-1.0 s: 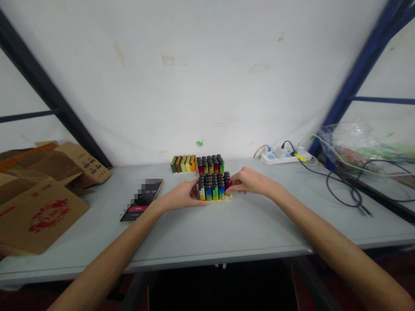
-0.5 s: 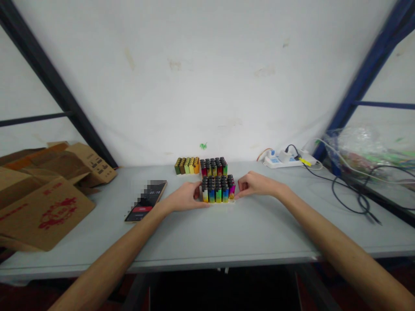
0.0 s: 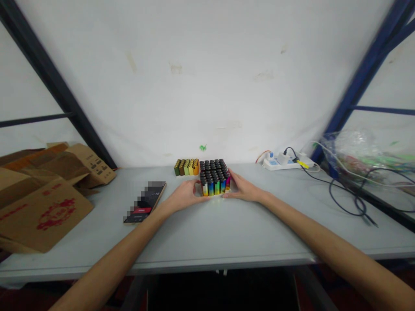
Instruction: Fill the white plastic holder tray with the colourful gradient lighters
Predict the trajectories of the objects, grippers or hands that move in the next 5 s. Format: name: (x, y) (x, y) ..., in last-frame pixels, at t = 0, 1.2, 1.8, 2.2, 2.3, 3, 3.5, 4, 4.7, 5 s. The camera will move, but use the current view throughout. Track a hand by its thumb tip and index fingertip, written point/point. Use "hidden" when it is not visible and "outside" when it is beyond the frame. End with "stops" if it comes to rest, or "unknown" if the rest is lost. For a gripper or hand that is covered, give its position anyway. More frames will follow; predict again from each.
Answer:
left hand: (210, 198)/(202, 185) (210, 198)/(210, 179) (201, 182)/(204, 178) (196, 185)/(189, 194) (196, 187)/(190, 195) (195, 186)/(190, 193) (185, 180)/(181, 186) (185, 177)/(181, 185) (194, 171)/(192, 179) (198, 168)/(200, 162)
right hand: (224, 198)/(224, 167) (221, 196)/(223, 173) (239, 170)/(234, 170) (242, 177)/(247, 183) (241, 178)/(247, 184) (240, 178)/(247, 186) (240, 178)/(248, 186) (239, 177)/(247, 186) (236, 167)/(241, 176) (232, 167)/(230, 155)

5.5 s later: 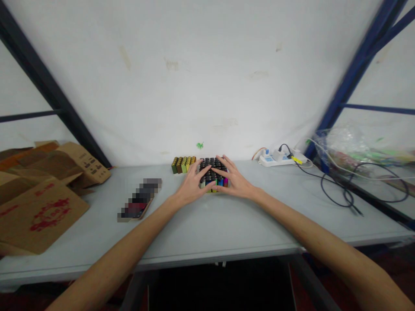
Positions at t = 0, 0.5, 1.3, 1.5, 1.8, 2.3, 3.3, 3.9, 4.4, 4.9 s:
white plastic lighter holder tray: (214, 187) (214, 196) (221, 193) (228, 192) (233, 188) (234, 190) (241, 187) stops
left hand: (214, 182)/(211, 167) (214, 194)/(212, 167) (216, 199)/(213, 177) (221, 194)/(215, 175) (225, 188)/(219, 181) (231, 194)/(229, 174) (251, 199)/(243, 171) (254, 197)/(238, 165) (252, 197)/(239, 167) (252, 199)/(239, 169)
right hand: (214, 189)/(210, 168) (210, 188)/(210, 170) (208, 187)/(209, 171) (217, 177)/(216, 168) (224, 171)/(227, 176) (230, 170)/(235, 181) (241, 171)/(245, 171) (235, 167)/(233, 169) (240, 166)/(241, 173) (248, 165)/(247, 174)

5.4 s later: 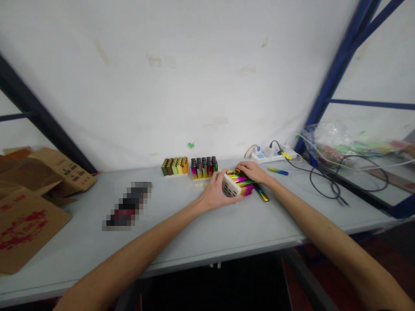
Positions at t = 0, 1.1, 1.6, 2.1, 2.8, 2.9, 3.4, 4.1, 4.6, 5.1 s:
white plastic lighter holder tray: (231, 186) (225, 188) (225, 188) (225, 189) (222, 189) (222, 188) (223, 188) (221, 188) (215, 191) (206, 195)
left hand: (241, 199)/(229, 170) (234, 203)/(224, 170) (234, 203)/(224, 170) (234, 203)/(225, 172) (228, 202)/(223, 174) (229, 201)/(222, 173) (230, 200)/(223, 175) (229, 200)/(220, 177) (221, 203)/(212, 183) (199, 209)/(197, 200)
right hand: (239, 166)/(236, 172) (227, 176)/(227, 182) (226, 180)/(222, 180) (223, 186)/(222, 186) (227, 177)/(228, 182) (226, 177)/(225, 181) (222, 180)/(223, 188) (220, 187)/(223, 190) (224, 181)/(229, 187) (223, 179)/(223, 180)

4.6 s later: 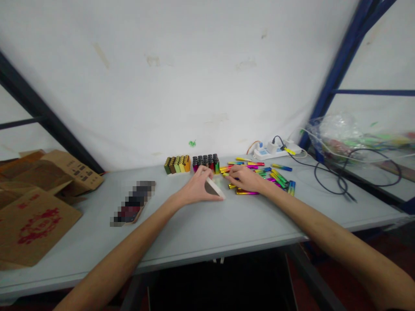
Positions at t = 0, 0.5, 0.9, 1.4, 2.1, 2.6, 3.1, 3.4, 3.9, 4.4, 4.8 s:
white plastic lighter holder tray: (215, 187) (206, 192) (206, 184) (207, 183) (174, 192) (197, 175) (204, 169) (200, 169) stops
white plastic lighter holder tray: (206, 166) (206, 166) (206, 166) (206, 166) (210, 179) (207, 202) (205, 204) (206, 200) (215, 186) (220, 175) (223, 174)
left hand: (223, 200)/(213, 180) (201, 206)/(200, 197) (200, 192)/(202, 190) (203, 191)/(203, 186) (170, 203)/(169, 200) (194, 184)/(197, 182) (197, 178)/(200, 171) (193, 179)/(195, 181) (204, 181)/(208, 174) (223, 171)/(219, 162) (225, 167)/(223, 167)
right hand: (226, 179)/(231, 184) (225, 176)/(225, 177) (228, 193)/(226, 187) (208, 171)/(205, 154) (202, 181)/(198, 162) (203, 208)/(191, 185) (202, 209)/(191, 185) (200, 206)/(193, 180) (208, 180)/(207, 170) (220, 157)/(220, 160) (222, 157)/(225, 166)

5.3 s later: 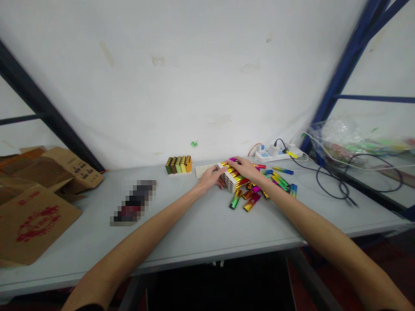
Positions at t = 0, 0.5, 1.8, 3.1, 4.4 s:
right hand: (228, 161)/(228, 161) (225, 164)/(221, 162) (232, 160)/(231, 165) (241, 160)/(247, 169) (225, 166)/(220, 167)

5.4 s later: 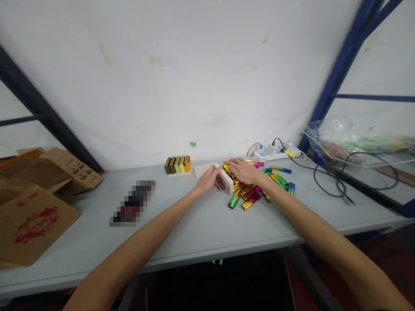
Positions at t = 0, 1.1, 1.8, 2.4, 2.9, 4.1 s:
right hand: (229, 170)/(224, 169) (236, 163)/(235, 169) (224, 174)/(219, 170) (229, 170)/(225, 167) (238, 164)/(232, 164) (225, 177)/(220, 172)

